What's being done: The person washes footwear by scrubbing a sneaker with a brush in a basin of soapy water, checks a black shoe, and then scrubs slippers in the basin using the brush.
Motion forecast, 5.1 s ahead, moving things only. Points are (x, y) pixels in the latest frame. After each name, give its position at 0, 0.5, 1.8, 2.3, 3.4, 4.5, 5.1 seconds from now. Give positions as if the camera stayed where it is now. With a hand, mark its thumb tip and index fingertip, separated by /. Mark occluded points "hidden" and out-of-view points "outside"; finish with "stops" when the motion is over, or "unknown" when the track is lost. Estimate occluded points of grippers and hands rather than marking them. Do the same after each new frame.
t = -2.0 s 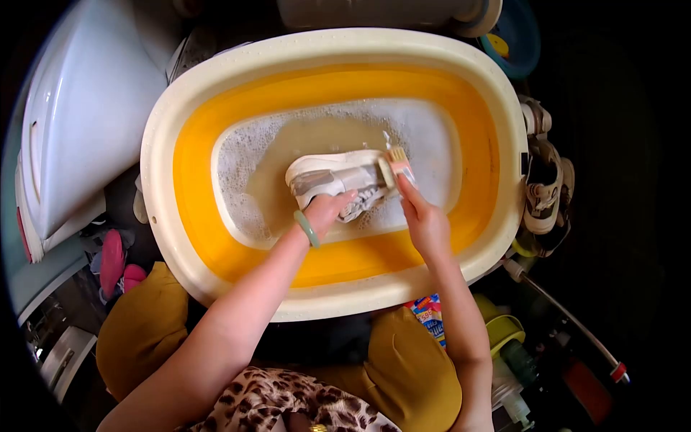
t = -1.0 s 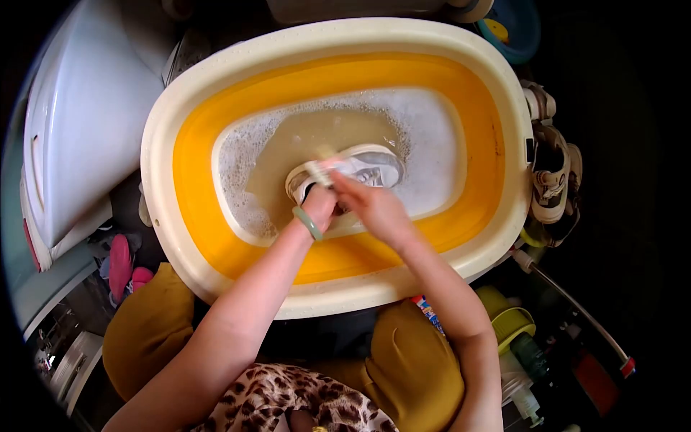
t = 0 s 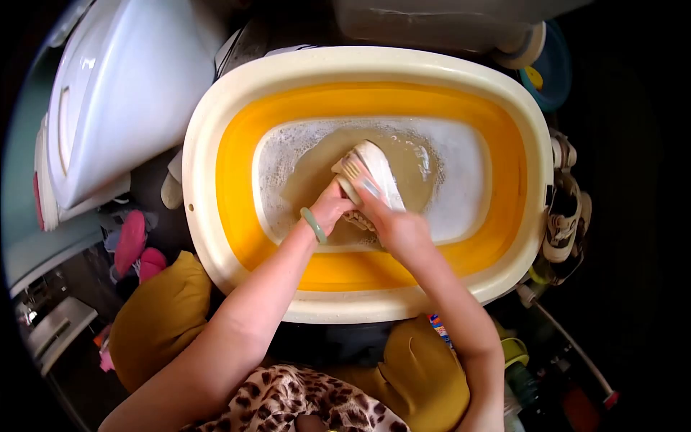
white and grey sneaker with brown sole: (369, 186) (374, 190) (390, 200) (376, 185) stops
pink scrubbing brush: (360, 183) (367, 171) (411, 198) (416, 162) (364, 188) (366, 196) (408, 167)
left hand: (354, 188)/(351, 155) (358, 183)/(358, 154) (381, 178)/(390, 175) (356, 159)/(372, 156) (341, 156)/(360, 155) (333, 159)/(355, 156) (337, 151)/(364, 148)
right hand: (367, 203)/(355, 177) (369, 185)/(357, 162) (409, 215)/(408, 188) (410, 171)/(414, 150) (377, 194)/(364, 172) (376, 206)/(366, 186) (403, 176)/(400, 151)

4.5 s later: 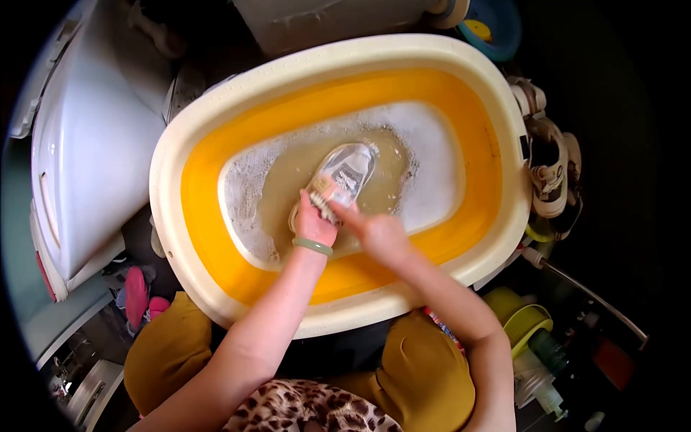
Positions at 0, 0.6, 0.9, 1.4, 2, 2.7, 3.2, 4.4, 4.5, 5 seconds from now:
white and grey sneaker with brown sole: (339, 181) (339, 185) (337, 188) (340, 185) (343, 184) (340, 180) (340, 174) (326, 187) (316, 192) (299, 198)
pink scrubbing brush: (331, 200) (368, 160) (377, 151) (357, 176) (352, 179) (365, 187) (362, 154) (370, 197) (387, 175) (406, 149)
left hand: (294, 172)/(316, 163) (294, 164)/(321, 153) (290, 170)/(318, 162) (292, 163)/(322, 156) (299, 165)/(326, 154) (297, 163)/(326, 154) (308, 153)/(324, 144) (313, 153)/(317, 148) (301, 157)/(307, 153) (267, 171)/(278, 172)
right hand: (344, 207)/(330, 190) (365, 169)/(355, 145) (373, 168)/(361, 149) (363, 190)/(352, 168) (363, 198)/(345, 180) (370, 200)/(360, 177) (363, 158)/(360, 140) (381, 198)/(357, 177) (395, 173)/(378, 147) (396, 172)/(384, 145)

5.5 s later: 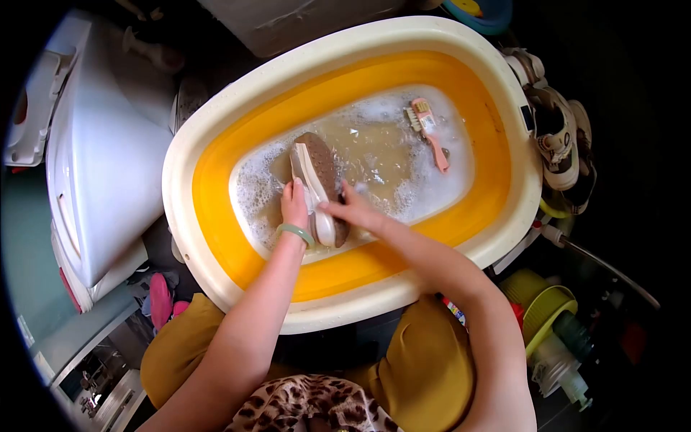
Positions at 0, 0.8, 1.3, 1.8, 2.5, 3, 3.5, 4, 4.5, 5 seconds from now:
white and grey sneaker with brown sole: (318, 189) (396, 155) (351, 134) (325, 178) (309, 180) (331, 148) (316, 178) (312, 189) (342, 160) (345, 161)
left hand: (285, 161)/(292, 161) (302, 198)/(298, 165) (275, 206)/(290, 189) (262, 224)/(272, 208) (266, 225)/(274, 212) (279, 226)/(281, 221) (278, 234)/(287, 220) (281, 228)/(290, 213) (283, 229)/(291, 212) (281, 233)/(289, 221)
right hand: (310, 188)/(333, 164) (391, 160)/(384, 125) (350, 151)/(345, 91) (320, 179)/(302, 148) (303, 193)/(286, 160) (326, 158)/(308, 112) (309, 187)/(299, 153) (305, 198)/(295, 160) (327, 165)/(323, 116) (333, 166)/(331, 122)

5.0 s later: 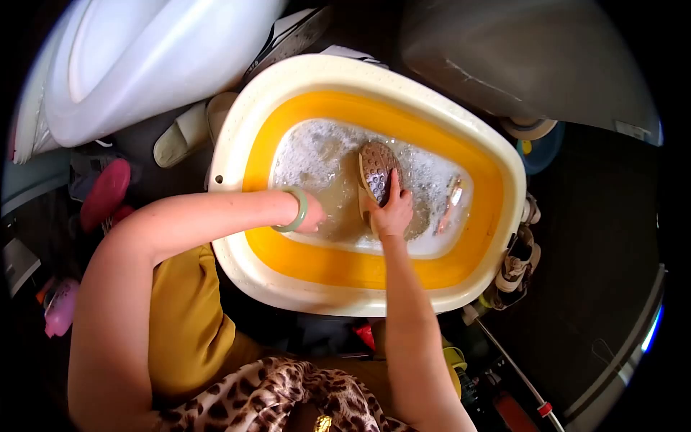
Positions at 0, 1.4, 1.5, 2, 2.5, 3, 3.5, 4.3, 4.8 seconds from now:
white and grey sneaker with brown sole: (379, 186) (396, 195) (409, 195) (378, 186) (377, 184) (401, 183) (380, 177) (376, 180) (487, 278)
left hand: (303, 214)/(308, 204) (310, 210)/(309, 201) (313, 211)/(312, 202) (299, 213)/(303, 202) (312, 206)/(315, 195) (317, 195)/(321, 185) (319, 196)/(322, 186) (316, 202)/(324, 188) (365, 256)/(377, 212)
right hand: (364, 182)/(392, 152) (376, 186)/(403, 161) (392, 185)/(408, 161) (356, 186)/(388, 159) (353, 184)/(388, 160) (368, 177)/(413, 154) (354, 176)/(386, 141) (361, 179)/(390, 147) (468, 279)/(542, 233)

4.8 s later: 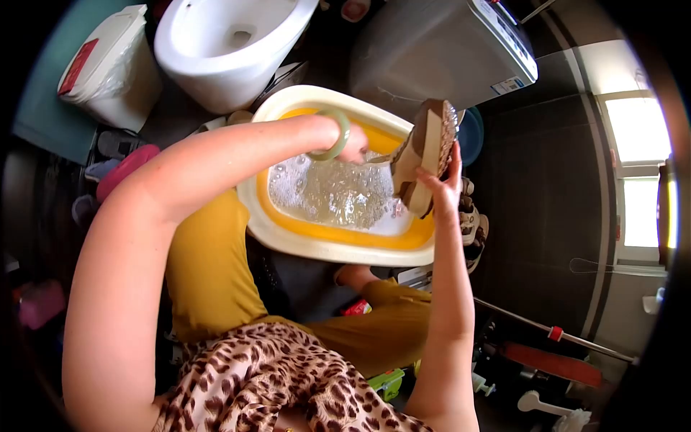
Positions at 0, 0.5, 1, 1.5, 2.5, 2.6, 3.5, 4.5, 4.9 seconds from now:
white and grey sneaker with brown sole: (424, 158) (426, 172) (458, 197) (467, 228) (465, 207) (455, 191) (438, 185) (459, 222) (476, 233)
left hand: (349, 146)/(350, 134) (367, 199)/(374, 167) (371, 182)/(372, 170) (364, 169)/(364, 151) (345, 168)/(349, 160) (344, 166)/(350, 156) (353, 176)/(359, 164) (359, 177)/(361, 174) (335, 163)/(334, 160)
right hand: (410, 154)/(443, 125) (405, 160)/(448, 128) (406, 150)/(456, 130) (415, 156)/(457, 143) (402, 158)/(452, 135) (402, 155)/(449, 131) (408, 157)/(446, 135) (452, 194)/(457, 190) (480, 219)/(481, 220)

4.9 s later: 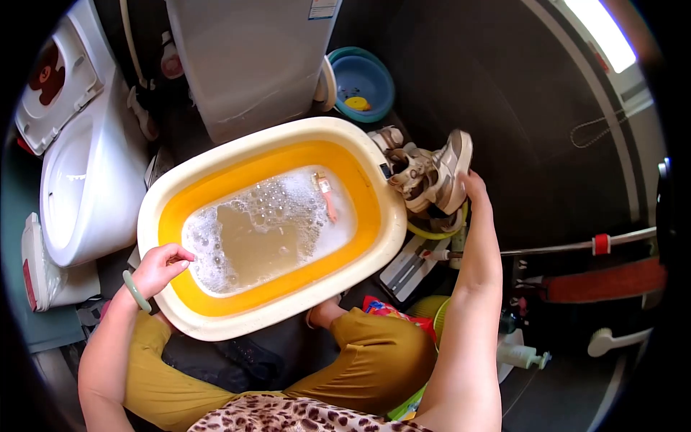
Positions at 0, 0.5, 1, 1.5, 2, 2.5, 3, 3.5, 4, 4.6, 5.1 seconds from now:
white and grey sneaker with brown sole: (450, 173) (444, 164) (458, 159) stops
left hand: (177, 249)/(181, 243) (174, 246)/(176, 242) (190, 221)/(193, 210) (144, 181)/(140, 166) (163, 190)/(167, 168) (193, 199)/(198, 179) (197, 173)/(203, 161) (194, 164)/(204, 157) (154, 175)/(174, 160) (128, 198)/(138, 177) (79, 270)/(78, 253)
right hand: (447, 153)/(452, 151) (432, 154)/(441, 141) (301, 241)/(287, 221) (243, 256)/(228, 240) (235, 250)/(228, 236) (227, 222)/(239, 205) (183, 214)/(195, 203) (177, 224)/(191, 218) (143, 237)/(163, 231) (185, 269)/(187, 261) (210, 298)/(203, 287)

